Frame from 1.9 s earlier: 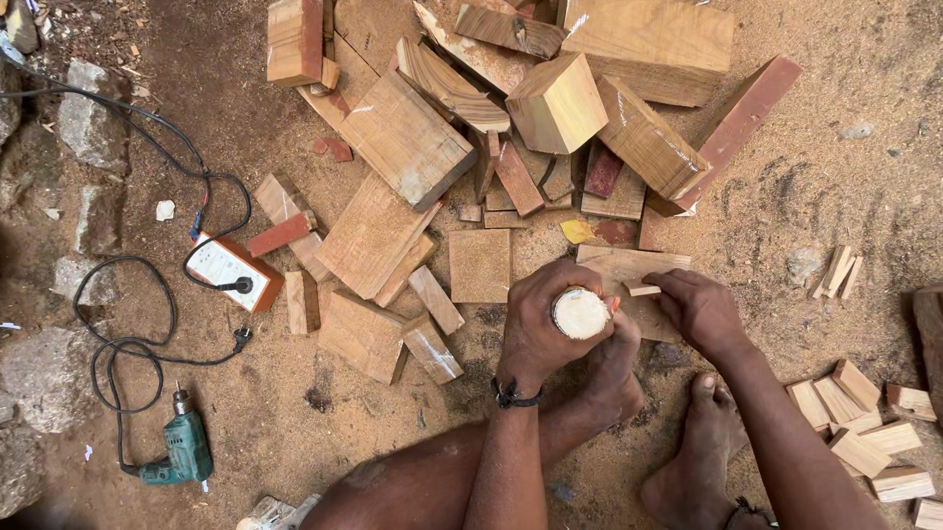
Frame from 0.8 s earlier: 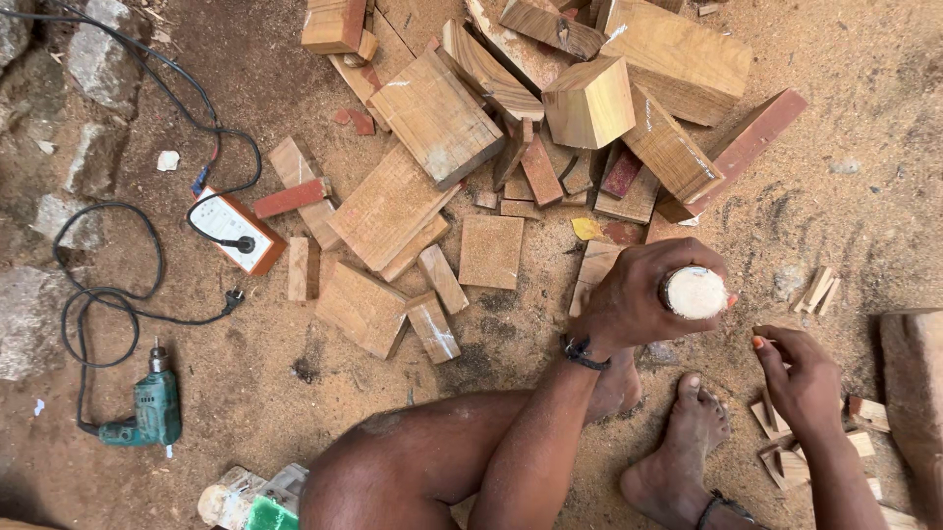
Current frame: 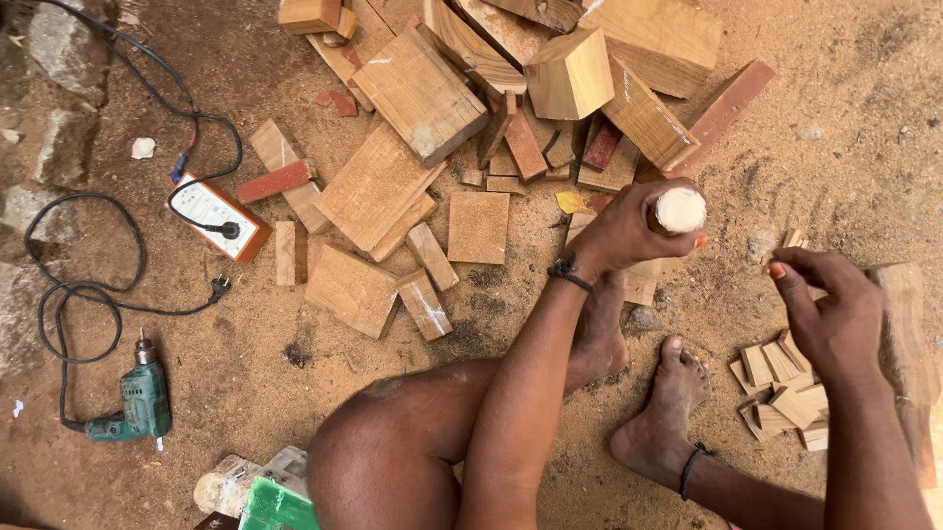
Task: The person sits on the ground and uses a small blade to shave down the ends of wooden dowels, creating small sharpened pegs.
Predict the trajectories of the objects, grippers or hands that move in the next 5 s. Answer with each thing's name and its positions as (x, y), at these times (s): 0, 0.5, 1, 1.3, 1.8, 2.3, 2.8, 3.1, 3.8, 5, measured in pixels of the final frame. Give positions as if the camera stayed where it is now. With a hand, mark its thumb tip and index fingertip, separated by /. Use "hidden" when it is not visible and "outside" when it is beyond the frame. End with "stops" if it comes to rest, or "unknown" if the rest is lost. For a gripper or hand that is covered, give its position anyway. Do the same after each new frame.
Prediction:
chisel with round wooden handle: (678, 211) (712, 240) (711, 246) (711, 249) (695, 237) (676, 222) (650, 240) (645, 239) (703, 249) (672, 232)
left hand: (710, 272)/(709, 230) (706, 267)/(709, 226) (705, 268)/(691, 218) (711, 280)/(721, 226) (680, 278)/(673, 249) (694, 251)/(687, 215) (674, 258)/(659, 224) (678, 259)/(668, 219) (724, 278)/(723, 227) (710, 254)/(703, 219)
right hand: (774, 269)/(778, 261) (736, 173)/(754, 146) (596, 192)/(650, 216) (692, 163)/(719, 146) (608, 224)/(654, 237) (718, 242)/(723, 222) (644, 265)/(648, 260) (646, 268)/(652, 273) (732, 288)/(735, 282) unknown

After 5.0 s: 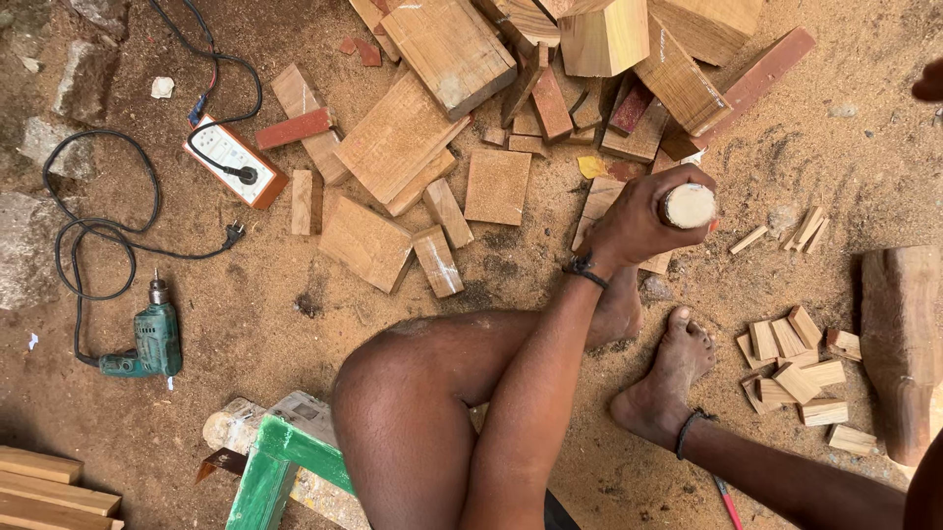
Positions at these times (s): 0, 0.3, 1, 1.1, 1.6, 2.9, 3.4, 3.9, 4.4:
chisel with round wooden handle: (688, 206) (746, 240) (717, 196) (713, 190) (695, 162) (706, 222) (671, 200) (636, 177) (553, 181)
left hand: (724, 230)/(720, 195) (728, 253)/(738, 206) (708, 239)/(710, 194) (687, 243)/(685, 204) (712, 201)/(708, 168) (711, 241)/(716, 199) (690, 248)/(687, 219) (670, 194)/(660, 180) (608, 176)/(590, 164)

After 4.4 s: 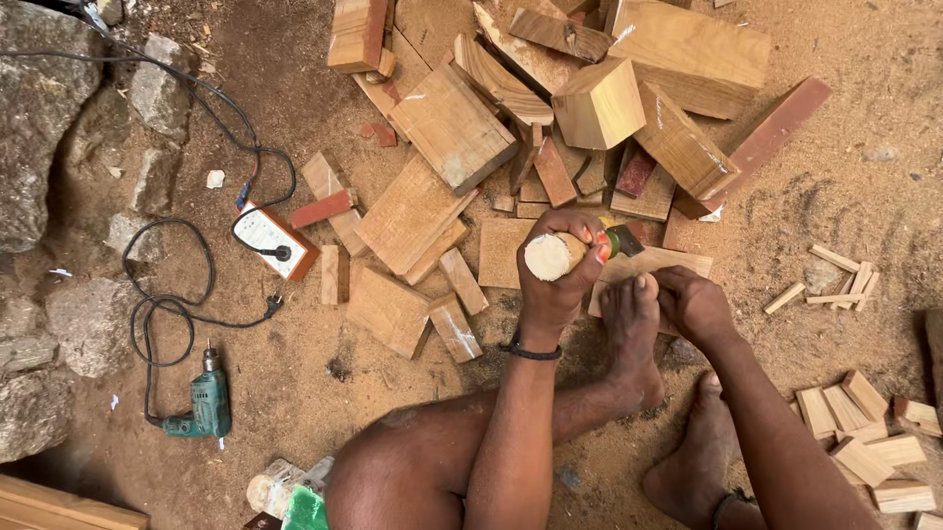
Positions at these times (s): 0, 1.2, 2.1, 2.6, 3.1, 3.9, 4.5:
chisel with round wooden handle: (551, 256) (576, 276) (593, 284) (724, 282) (735, 303) (753, 296) (708, 283)
left hand: (606, 249)/(586, 239) (614, 273)/(600, 261) (643, 282)/(628, 266) (752, 297)/(739, 265) (765, 338)/(771, 289) (769, 340)/(776, 279) (750, 326)/(751, 290)
right hand: (651, 291)/(650, 277) (653, 295)/(664, 293) (662, 307)/(682, 290) (806, 309)/(811, 323) (830, 299)/(823, 307) (846, 292)/(845, 300) (845, 246)/(845, 254)

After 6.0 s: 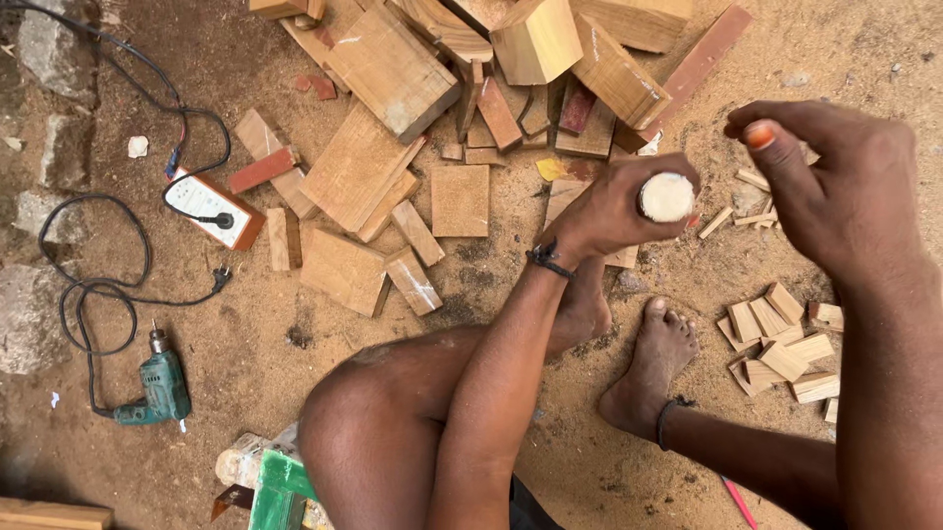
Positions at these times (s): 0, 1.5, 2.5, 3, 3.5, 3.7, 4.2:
chisel with round wooden handle: (666, 197) hidden (479, 184) (496, 195) (515, 204) (506, 200) (534, 212)
left hand: (685, 232)/(686, 196) (672, 265)/(663, 245) (534, 164)/(515, 159) (541, 180)/(526, 174) (549, 187)/(536, 177) (547, 188)/(534, 179) (569, 200)/(559, 189)
right hand: (738, 131)/(747, 121) (601, 150)/(602, 161) (636, 256)/(614, 229) (626, 231)/(608, 204) (626, 277)/(633, 255) (599, 246)/(601, 223) (698, 263)/(694, 240)

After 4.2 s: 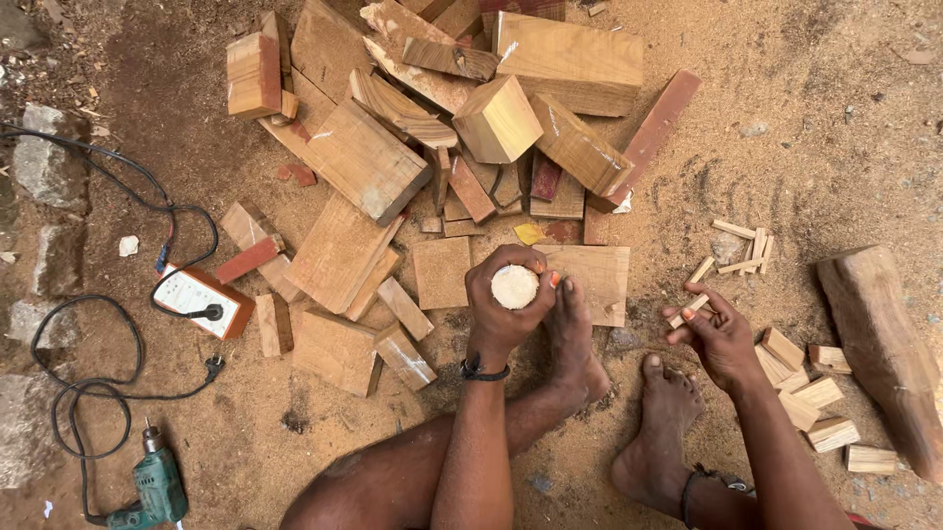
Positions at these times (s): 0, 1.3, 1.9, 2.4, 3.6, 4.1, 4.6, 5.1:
chisel with round wooden handle: (514, 287) (497, 301) (503, 307) (499, 313) (650, 285) (657, 283) (627, 270) (531, 256)
small flat wood piece: (688, 311) (590, 292) hidden hidden hidden hidden hidden hidden
left hand: (548, 272)/(536, 263) (528, 291)/(515, 282) (531, 301)/(517, 290) (558, 292)/(545, 283) (664, 306)/(662, 271) (657, 308)/(659, 269) (649, 291)/(644, 265) (623, 270)/(611, 235)
right hand: (691, 310)/(684, 285) (584, 291)/(591, 281) (585, 285)/(587, 280) (636, 289)/(638, 287) (547, 228)/(565, 188) (682, 175)/(649, 176) (665, 204)/(646, 210) (592, 224)/(582, 205)

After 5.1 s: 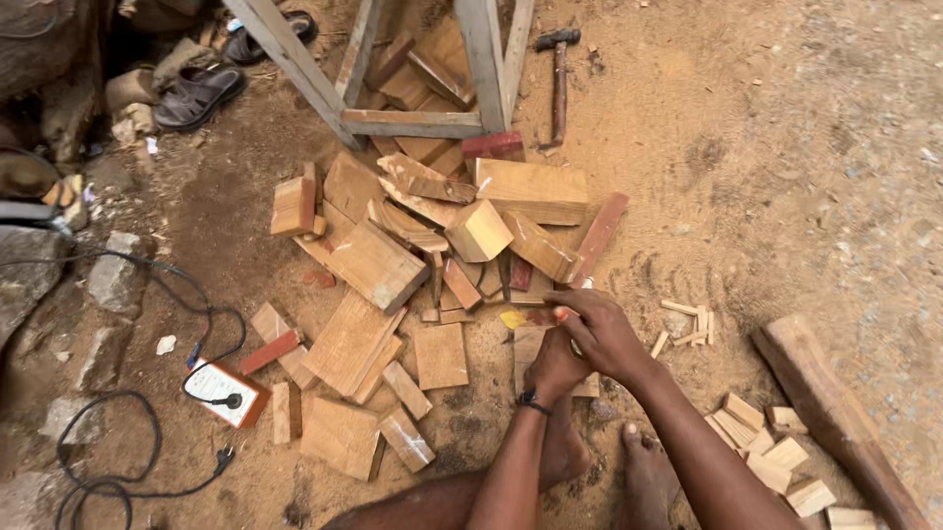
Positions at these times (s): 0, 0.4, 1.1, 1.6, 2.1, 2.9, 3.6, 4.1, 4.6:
chisel with round wooden handle: (510, 337) (409, 320) (466, 350) (498, 374) (471, 483) (519, 354) (553, 319) (481, 355) (470, 369)
small reddish-edged wood piece: hidden hidden hidden hidden hidden hidden (707, 354) (574, 353) (574, 365)
left hand: (592, 349)/(580, 321) (477, 321)/(462, 315) (516, 350)/(503, 343) (516, 384)/(506, 366) (488, 472)/(471, 454) (559, 367)/(541, 351) (563, 342)/(554, 306) (501, 369)/(491, 338) (486, 385)/(478, 359)
right hand: (556, 308)/(549, 295) (576, 388)/(565, 352) (556, 379)/(557, 358) (577, 361)/(584, 351) (697, 325)/(739, 332) (732, 406)/(754, 393) (696, 359)/(708, 343) (570, 357)/(565, 345) (573, 373)/(566, 358)

